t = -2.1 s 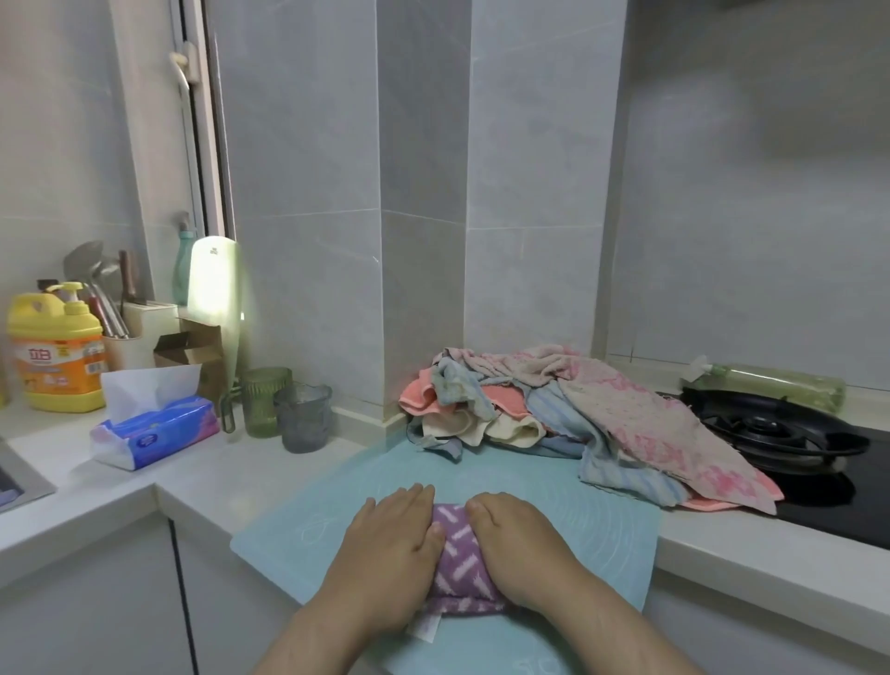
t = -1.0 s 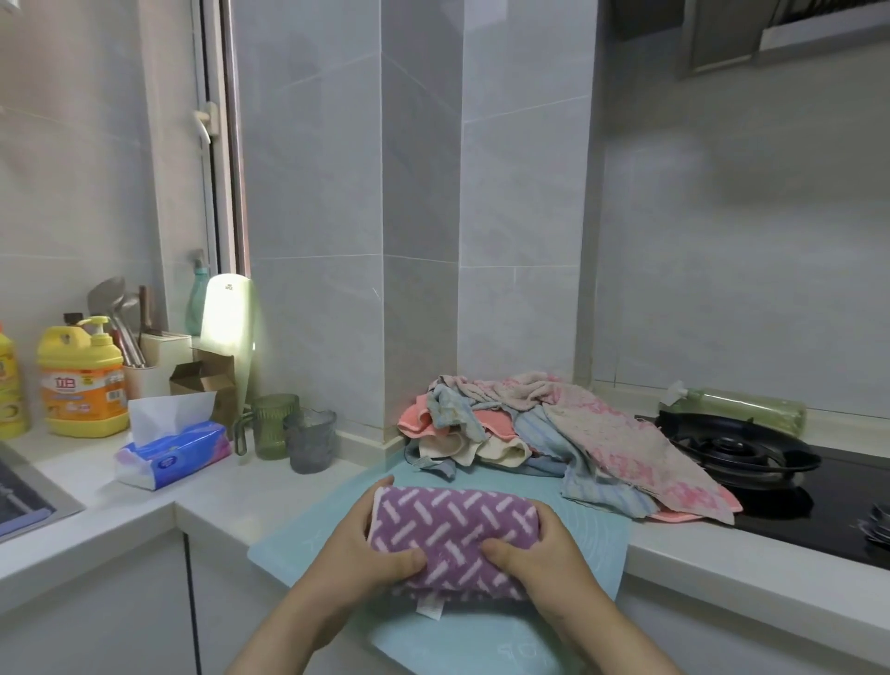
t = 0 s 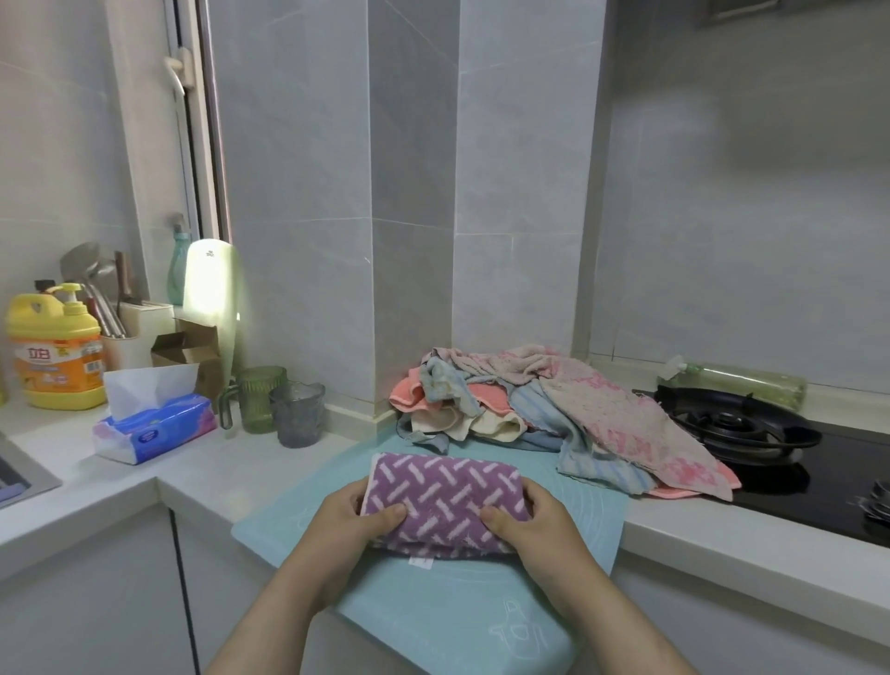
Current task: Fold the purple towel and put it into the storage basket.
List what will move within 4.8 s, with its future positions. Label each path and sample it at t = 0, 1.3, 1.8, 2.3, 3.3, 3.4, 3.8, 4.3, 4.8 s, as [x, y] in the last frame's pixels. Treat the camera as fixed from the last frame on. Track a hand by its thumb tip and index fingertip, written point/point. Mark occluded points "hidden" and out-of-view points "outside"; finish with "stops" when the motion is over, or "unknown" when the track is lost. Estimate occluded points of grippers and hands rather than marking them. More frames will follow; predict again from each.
purple towel with white pattern: [445, 504] [486, 355] [665, 252] outside outside outside outside outside outside
left hand: [417, 512]/[407, 492] [446, 328]/[430, 352] [634, 201]/[599, 238] outside outside outside outside outside outside
right hand: [481, 511]/[490, 482] [525, 314]/[533, 344] [734, 234]/[738, 234] outside outside outside outside outside outside

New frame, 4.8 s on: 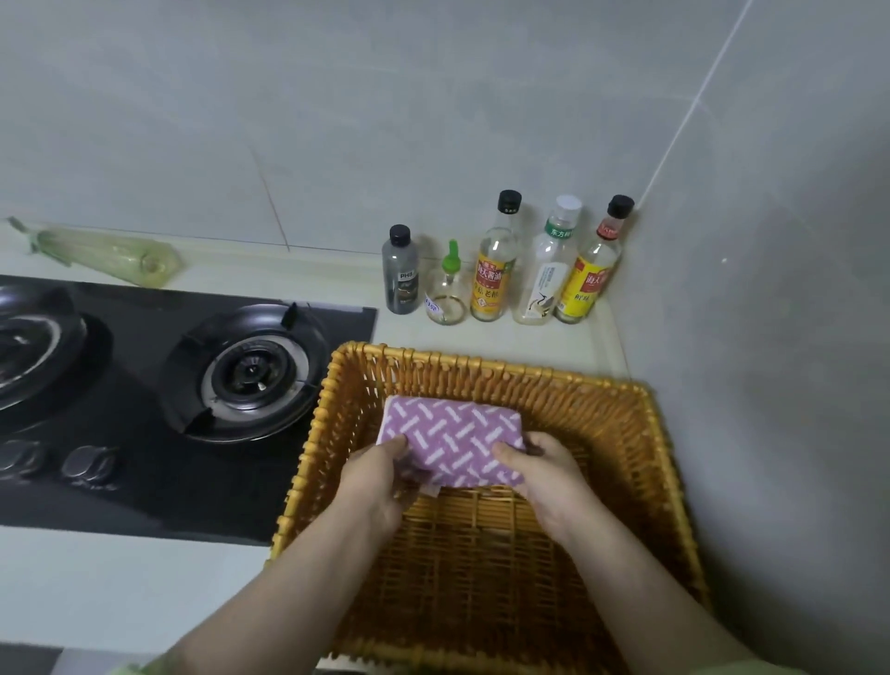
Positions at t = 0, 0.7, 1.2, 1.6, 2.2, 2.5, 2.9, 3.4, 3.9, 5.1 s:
purple towel with white pattern: [452, 441] [420, 434] [416, 433] [417, 434] [425, 433] [420, 431] [424, 429] [429, 429] [434, 430] outside
left hand: [408, 441]/[409, 446] [386, 431]/[382, 448] [378, 432]/[375, 442] [377, 425]/[382, 445] [428, 425]/[373, 390] [422, 432]/[374, 393] [422, 435]/[391, 390] [424, 439]/[396, 397] [431, 425]/[396, 379] unknown
right hand: [486, 448]/[500, 439] [457, 447]/[472, 431] [454, 442]/[465, 431] [454, 439]/[465, 427] [467, 446]/[484, 420] [460, 436]/[456, 410] [461, 441]/[457, 409] [453, 450]/[458, 411] [462, 431]/[465, 397] outside

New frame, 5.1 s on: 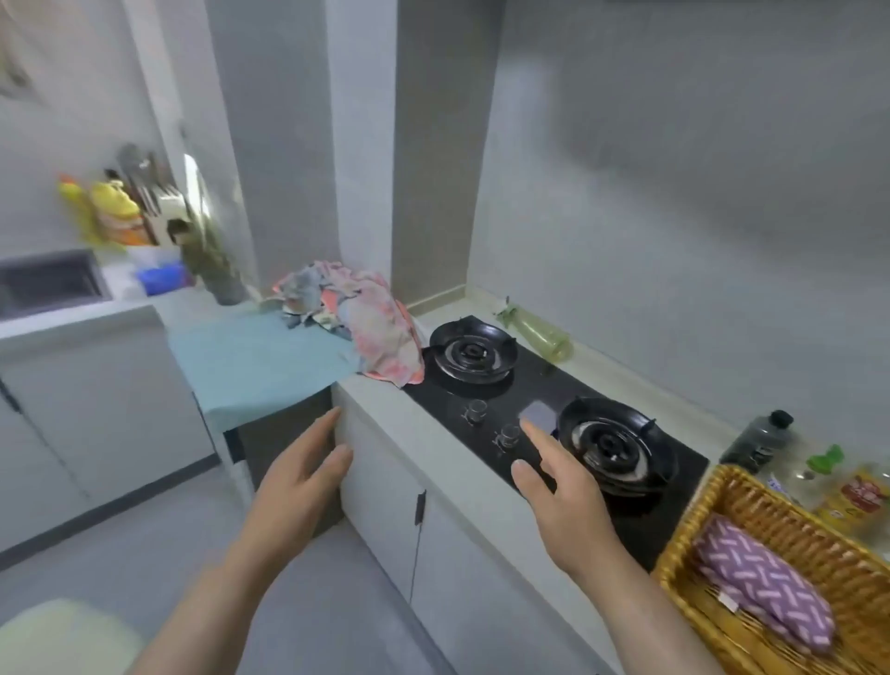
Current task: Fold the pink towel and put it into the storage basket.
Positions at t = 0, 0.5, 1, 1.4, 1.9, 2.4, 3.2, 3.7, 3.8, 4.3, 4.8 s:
pink and cream striped towel: [370, 315] [370, 315] [370, 315] [370, 315] [370, 315] [370, 315] [378, 315] [329, 301] [310, 306] [248, 342] [252, 348]
left hand: [353, 451]/[340, 401] [148, 432]/[174, 391] [211, 297]/[224, 297] [235, 266]/[248, 267] [250, 250]/[256, 246] [263, 271]/[276, 273] [353, 284]/[358, 285] [299, 242]/[298, 252] [277, 248]/[284, 252] [217, 333]/[222, 326] [224, 349]/[222, 343]
right hand: [516, 459]/[521, 414] [345, 404]/[352, 369] [320, 322]/[326, 304] [318, 298]/[326, 286] [304, 282]/[317, 272] [305, 290]/[323, 289] [377, 297]/[383, 303] [318, 268]/[325, 282] [295, 275]/[305, 284] [206, 370]/[218, 380] [229, 369]/[238, 377]

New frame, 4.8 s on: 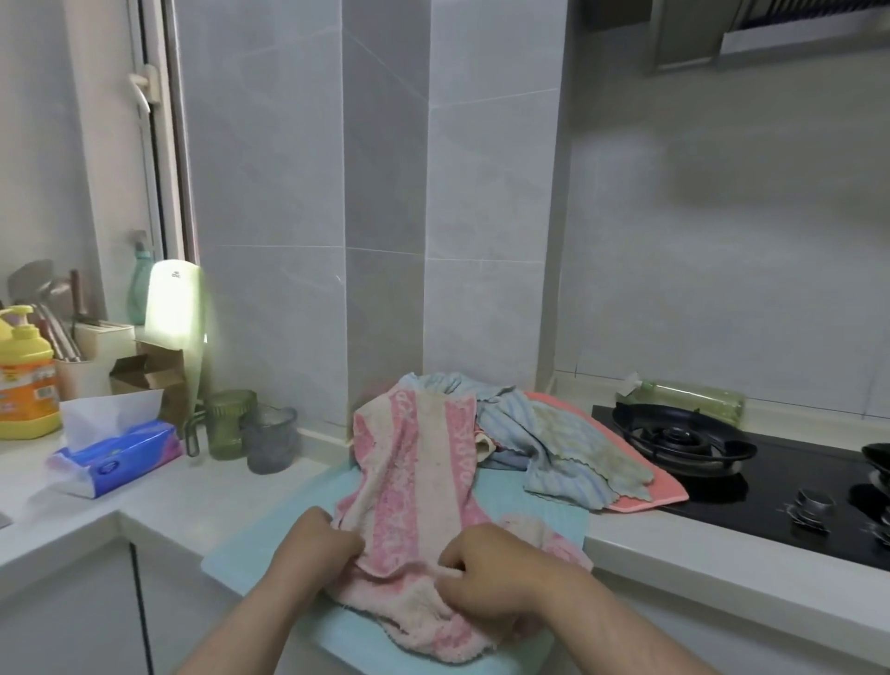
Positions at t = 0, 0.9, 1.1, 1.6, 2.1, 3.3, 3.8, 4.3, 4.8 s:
pink and cream striped towel: [420, 522] [445, 515] [468, 463] [473, 379] [457, 371] [449, 380] [456, 386] [446, 394] [435, 470]
left hand: [359, 544]/[340, 535] [365, 483]/[370, 487] [343, 391]/[357, 386] [344, 258]/[354, 252] [305, 218]/[327, 220] [262, 210]/[251, 199] [248, 206]/[253, 227] [239, 218]/[255, 228] [321, 391]/[328, 391]
right hand: [435, 578]/[463, 591] [498, 460]/[507, 460] [537, 387]/[535, 381] [617, 255]/[613, 224] [621, 227]/[622, 210] [619, 216]/[615, 216] [636, 226]/[631, 237] [640, 222]/[643, 235] [552, 389]/[551, 395]

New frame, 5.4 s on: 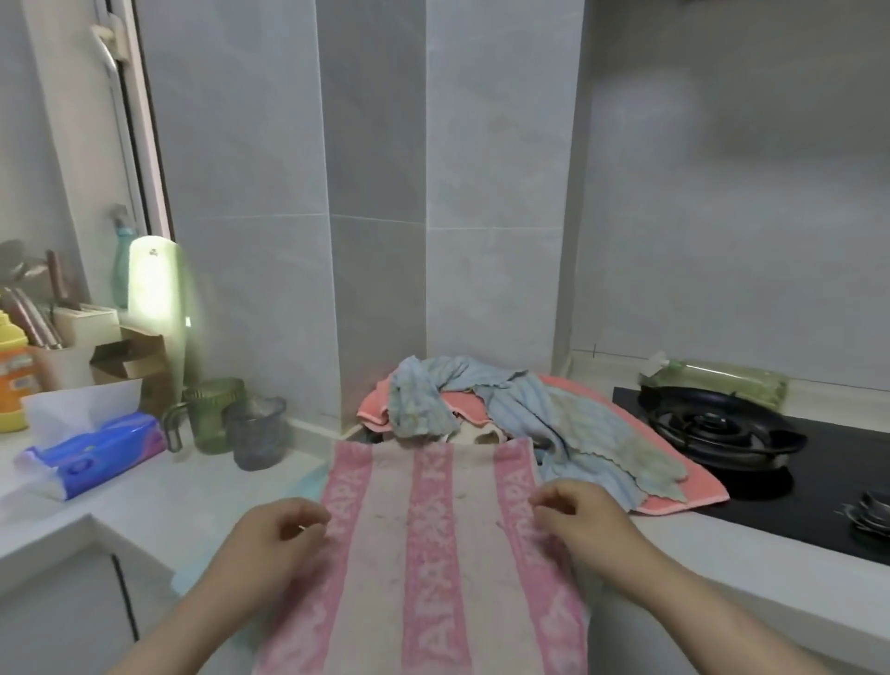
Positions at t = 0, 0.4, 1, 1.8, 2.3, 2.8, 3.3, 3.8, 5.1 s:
pink and cream striped towel: [431, 560] [436, 572] [435, 567] [437, 590] [441, 607] [442, 608] [439, 611] [440, 614] [425, 628]
left hand: [318, 541]/[330, 537] outside outside/[317, 668] outside outside outside outside outside [266, 548]/[277, 580]
right hand: [536, 516]/[527, 511] outside/[566, 651] [569, 651]/[563, 653] [586, 646]/[561, 660] [593, 659]/[563, 669] outside outside outside [593, 561]/[586, 576]

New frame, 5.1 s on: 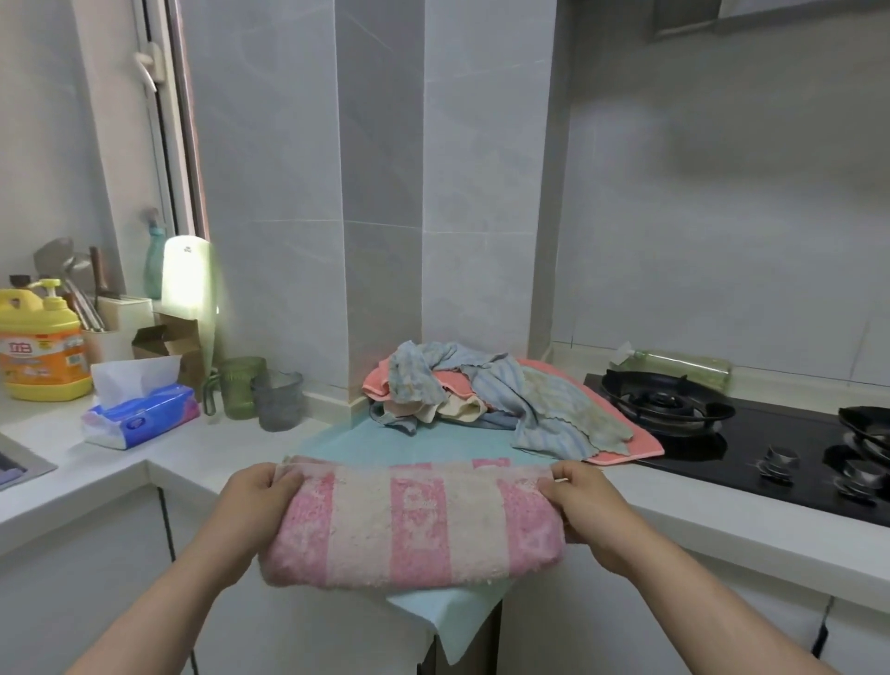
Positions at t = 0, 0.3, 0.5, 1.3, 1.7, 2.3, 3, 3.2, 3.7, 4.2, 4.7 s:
pink and cream striped towel: [416, 523] [412, 524] [414, 522] [413, 518] [415, 510] [403, 484] [404, 478] [406, 481] stops
left hand: [299, 465]/[308, 490] [303, 478]/[302, 494] [313, 472]/[312, 478] [322, 459]/[320, 466] [323, 447]/[320, 455] [315, 430]/[294, 430] [293, 498]/[297, 480] [286, 491]/[291, 477] [331, 456]/[340, 445] [382, 500]/[368, 459] [388, 504]/[367, 460]
right hand: [542, 481]/[536, 492] [521, 476]/[530, 468] [505, 468]/[510, 471] [501, 451]/[499, 460] [494, 437]/[495, 448] [490, 438]/[492, 429] [509, 479]/[497, 455] [523, 482]/[508, 458] [488, 455]/[477, 452] [438, 486]/[440, 461] [488, 470]/[495, 472]

